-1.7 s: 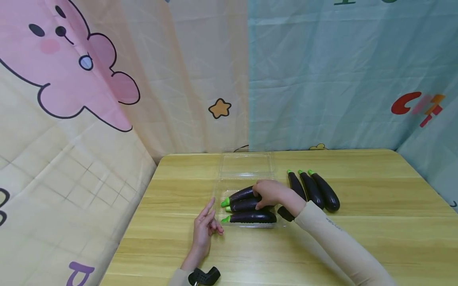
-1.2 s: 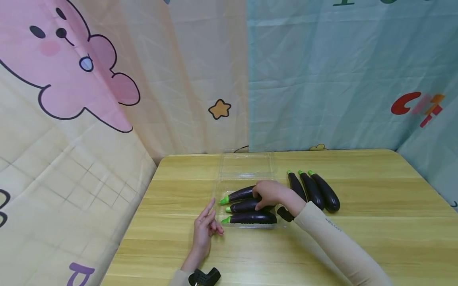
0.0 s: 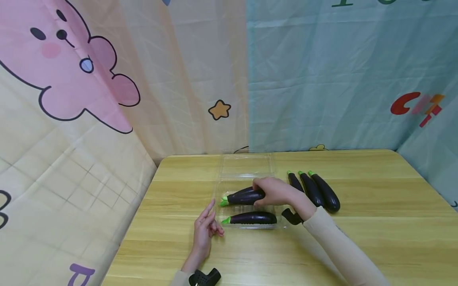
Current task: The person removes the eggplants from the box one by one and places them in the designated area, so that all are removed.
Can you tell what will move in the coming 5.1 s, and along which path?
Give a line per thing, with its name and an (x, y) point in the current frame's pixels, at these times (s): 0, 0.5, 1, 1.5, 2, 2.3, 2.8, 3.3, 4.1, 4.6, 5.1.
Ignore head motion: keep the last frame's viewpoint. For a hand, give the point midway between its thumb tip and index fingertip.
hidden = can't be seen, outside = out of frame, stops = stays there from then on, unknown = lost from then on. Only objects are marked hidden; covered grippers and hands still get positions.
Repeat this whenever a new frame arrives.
dark purple eggplant: (247, 198) (248, 191) (252, 182) (262, 176) (282, 170) (299, 166) (323, 166) (334, 175) (337, 184) stops
right hand: (254, 200) (253, 196) (256, 188) (265, 182) (284, 175) (302, 171) (326, 172) (337, 178) (341, 187) stops

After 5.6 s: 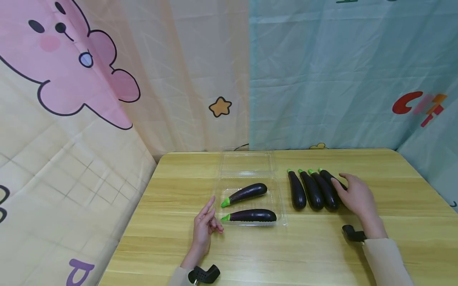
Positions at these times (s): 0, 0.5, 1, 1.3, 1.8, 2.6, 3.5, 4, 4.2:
right hand: (336, 178) (312, 174) (291, 176) (273, 182) (252, 191) (243, 196) (246, 197) (247, 196) (247, 193)

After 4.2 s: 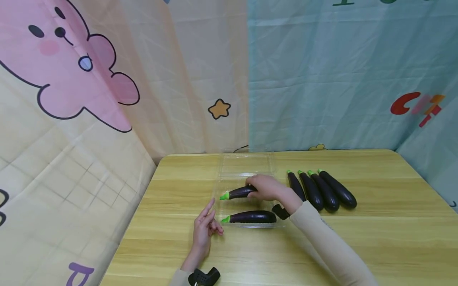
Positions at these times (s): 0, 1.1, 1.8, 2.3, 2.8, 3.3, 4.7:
dark purple eggplant: (245, 191) (253, 178) (279, 169) (303, 166) (332, 164) (347, 170) (348, 184)
right hand: (246, 194) (254, 182) (279, 172) (304, 169) (333, 167) (349, 174) (351, 184)

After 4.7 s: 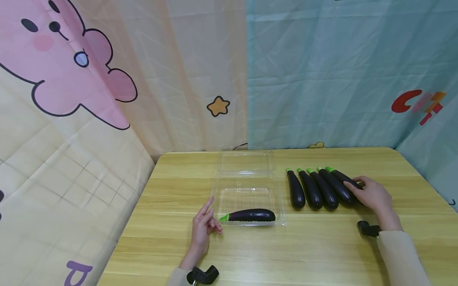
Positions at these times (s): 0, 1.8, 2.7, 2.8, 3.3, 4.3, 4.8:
right hand: (351, 183) (334, 168) (280, 185) (277, 187) (257, 197) (247, 213) (247, 216)

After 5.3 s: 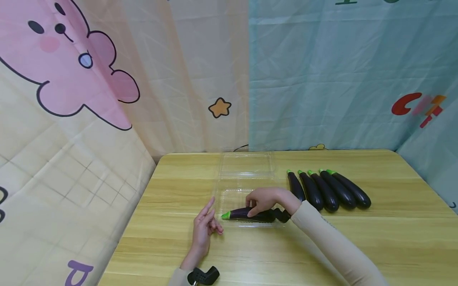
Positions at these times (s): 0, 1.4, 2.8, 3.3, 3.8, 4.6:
dark purple eggplant: (250, 214) (248, 201) (269, 175) (293, 168) (320, 165) (351, 165)
right hand: (247, 214) (246, 203) (267, 176) (292, 170) (319, 165) (351, 165)

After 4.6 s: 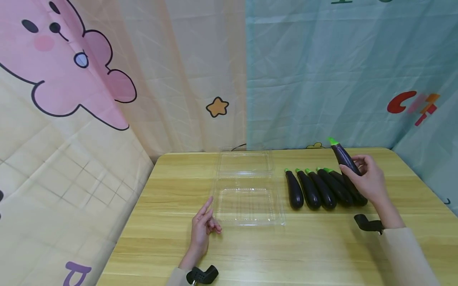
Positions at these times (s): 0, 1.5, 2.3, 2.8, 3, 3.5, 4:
dark purple eggplant: (348, 163) (359, 177) (358, 180) (358, 181) (358, 181) (358, 181) hidden
right hand: (348, 163) (360, 176) (359, 180) stops

